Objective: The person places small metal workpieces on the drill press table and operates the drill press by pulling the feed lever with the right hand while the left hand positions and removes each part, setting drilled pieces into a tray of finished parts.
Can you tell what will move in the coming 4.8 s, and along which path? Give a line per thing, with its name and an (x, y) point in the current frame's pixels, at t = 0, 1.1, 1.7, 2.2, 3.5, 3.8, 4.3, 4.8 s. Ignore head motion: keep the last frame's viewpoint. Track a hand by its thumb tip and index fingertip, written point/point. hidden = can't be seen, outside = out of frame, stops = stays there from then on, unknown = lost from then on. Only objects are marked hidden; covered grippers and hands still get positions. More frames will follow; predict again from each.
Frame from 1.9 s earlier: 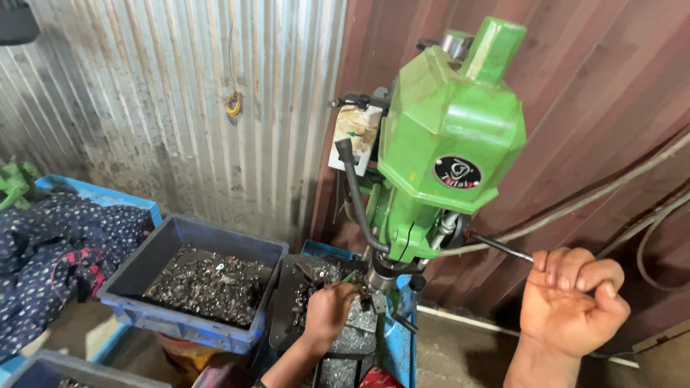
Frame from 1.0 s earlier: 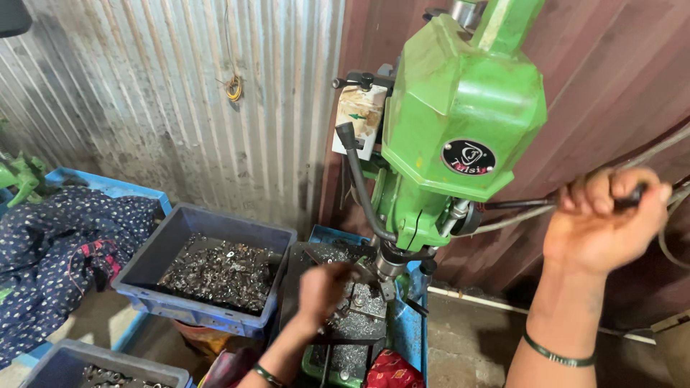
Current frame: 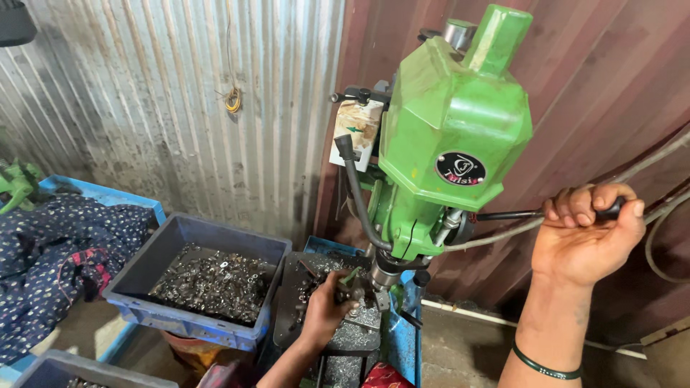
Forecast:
black-knobbed drill press feed lever: (533, 214) (510, 272) (526, 232) (529, 205) (529, 221) (506, 270) (516, 261) (529, 206)
left hand: (357, 303)/(350, 280) (367, 293)/(359, 271) (352, 277)/(345, 276) (352, 286)/(352, 281) (362, 289)/(360, 283) (361, 286)/(358, 283) (362, 286)/(361, 282) (314, 279)/(312, 266)
right hand: (641, 210)/(595, 224) (597, 329)/(559, 332) (627, 246)/(583, 253) (633, 189)/(588, 203) (625, 226)/(588, 242) (584, 328)/(546, 330) (613, 304)/(569, 307) (637, 199)/(588, 209)

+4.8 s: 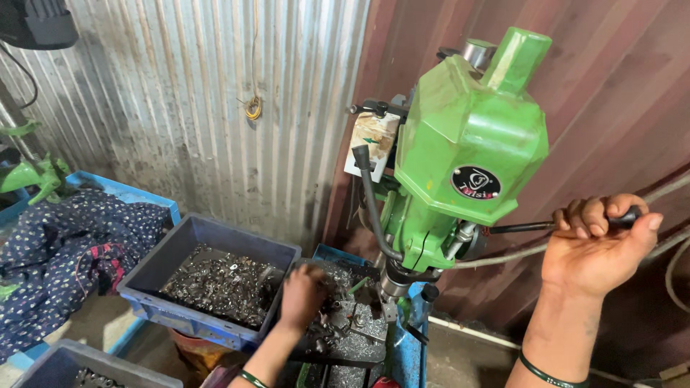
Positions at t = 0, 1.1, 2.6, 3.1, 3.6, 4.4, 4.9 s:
black-knobbed drill press feed lever: (544, 225) (545, 230) (551, 228) (550, 236) (529, 294) (553, 228) (552, 229)
left hand: (322, 287)/(321, 274) (377, 306)/(373, 298) (365, 299)/(359, 296) (370, 304)/(369, 297) (366, 303)/(367, 294) (348, 336)/(343, 320) (362, 323)/(359, 306)
right hand: (657, 224)/(605, 231) (654, 231)/(608, 239) (668, 230)/(614, 234) (669, 248)/(617, 255) (596, 346)/(578, 354) (662, 232)/(618, 240) (670, 235)/(617, 240)

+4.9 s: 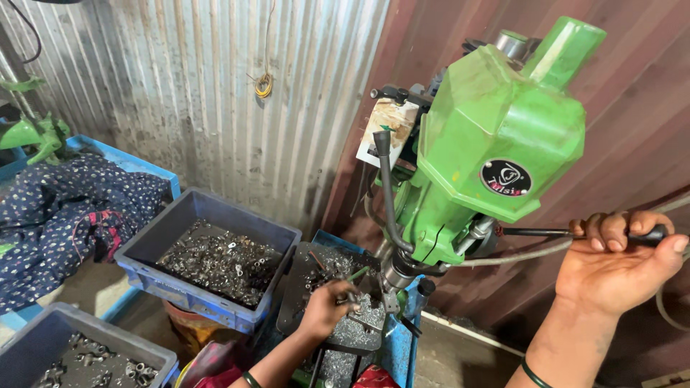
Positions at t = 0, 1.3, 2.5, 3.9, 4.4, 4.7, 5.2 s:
black-knobbed drill press feed lever: (563, 233) (562, 233) (529, 293) (553, 255) (529, 289) (553, 258) (558, 237)
small metal workpiece: (351, 297) (369, 292) (375, 286) hidden hidden hidden hidden
left hand: (358, 310)/(356, 292) (360, 300)/(361, 288) (366, 293)/(367, 284) (370, 291)/(368, 284) (372, 289)/(368, 279) (368, 292)/(363, 283) (340, 268)/(343, 253)
right hand: (684, 248)/(627, 249) (681, 248)/(624, 250) (595, 359)/(560, 357) (652, 297)/(604, 296) (596, 347)/(567, 349) (663, 300)/(607, 291) (680, 261)/(615, 256)

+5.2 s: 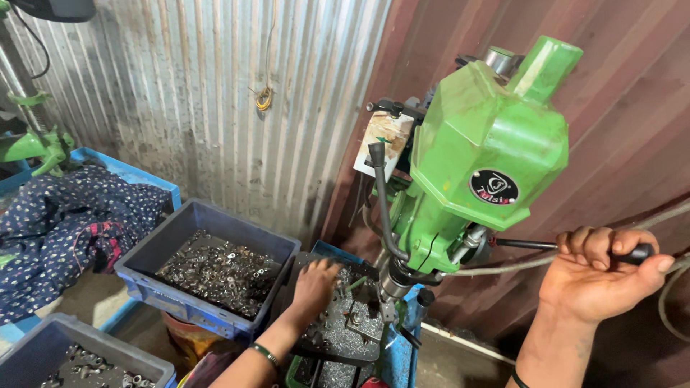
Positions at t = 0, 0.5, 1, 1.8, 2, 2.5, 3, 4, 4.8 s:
black-knobbed drill press feed lever: (552, 246) (550, 247) (550, 248) (520, 300) (525, 292) (553, 276) (526, 299) (558, 237) (523, 297)
small metal workpiece: hidden (347, 295) (373, 300) (370, 297) (370, 297) hidden hidden hidden hidden
left hand: (338, 278)/(341, 263) (348, 300)/(342, 291) (369, 306)/(366, 291) (346, 288)/(336, 262) (342, 283)/(333, 262) (368, 315)/(369, 297) (363, 316)/(367, 292) (370, 307)/(369, 296) (367, 300)/(369, 292)
right hand: (670, 269)/(608, 264) (666, 271)/(607, 267) (669, 272)/(607, 266) (592, 365)/(555, 360) (610, 356)/(565, 349) (640, 322)/(608, 328) (589, 358)/(570, 365) (661, 237)/(620, 244) (598, 367)/(564, 369)

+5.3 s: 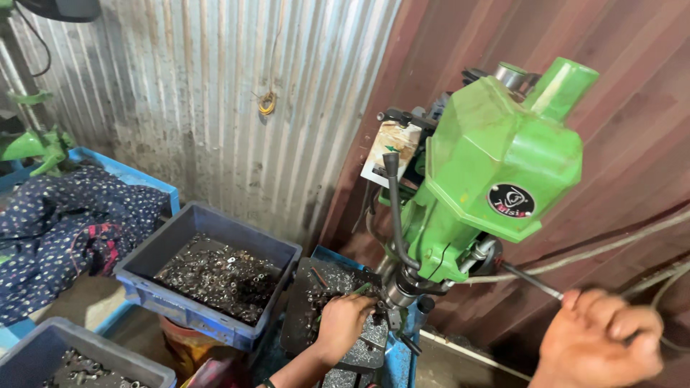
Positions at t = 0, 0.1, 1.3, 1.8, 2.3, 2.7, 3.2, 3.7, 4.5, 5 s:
black-knobbed drill press feed lever: (552, 291) (561, 264) (560, 263) (559, 264) (528, 310) (530, 309) (560, 252) (561, 257) (556, 283) (530, 315)
small metal workpiece: hidden hidden (358, 299) (364, 311) (376, 304) (375, 304) hidden hidden hidden hidden
left hand: (371, 311)/(374, 303) (348, 300)/(359, 294) (368, 305)/(356, 297) (372, 318)/(363, 308) (374, 312)/(368, 301) (372, 313)/(368, 303) (363, 305)/(359, 304) (365, 317)/(365, 306) (365, 310)/(369, 301) (367, 309)/(367, 302)
right hand: (648, 344)/(606, 341) (668, 291)/(624, 297) (667, 281)/(622, 287) (664, 283)/(620, 287) (602, 379)/(566, 378) (609, 379)/(579, 372) (670, 264)/(621, 264) (670, 274)/(622, 274) (648, 334)/(611, 331) (602, 387)/(566, 381)

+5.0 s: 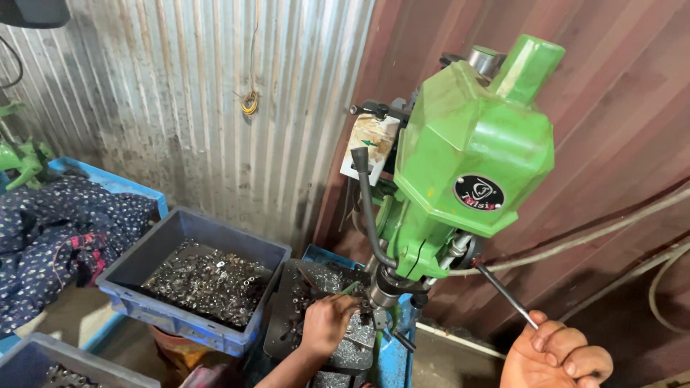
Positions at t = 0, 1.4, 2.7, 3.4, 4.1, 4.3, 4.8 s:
black-knobbed drill press feed lever: (520, 308) (546, 259) (515, 303) (545, 257) (542, 253) (535, 272) (516, 302)
left hand: (356, 308)/(356, 302) (312, 331)/(324, 320) (365, 314)/(356, 304) (359, 301)/(354, 305) (359, 318)/(354, 311) (356, 310)/(355, 303) (360, 308)/(356, 302)
right hand: (595, 380)/(559, 375) (658, 293)/(607, 287) (590, 378)/(558, 369) (659, 268)/(603, 288) (664, 255)/(607, 280) (649, 300)/(597, 314) (595, 360)/(555, 367)

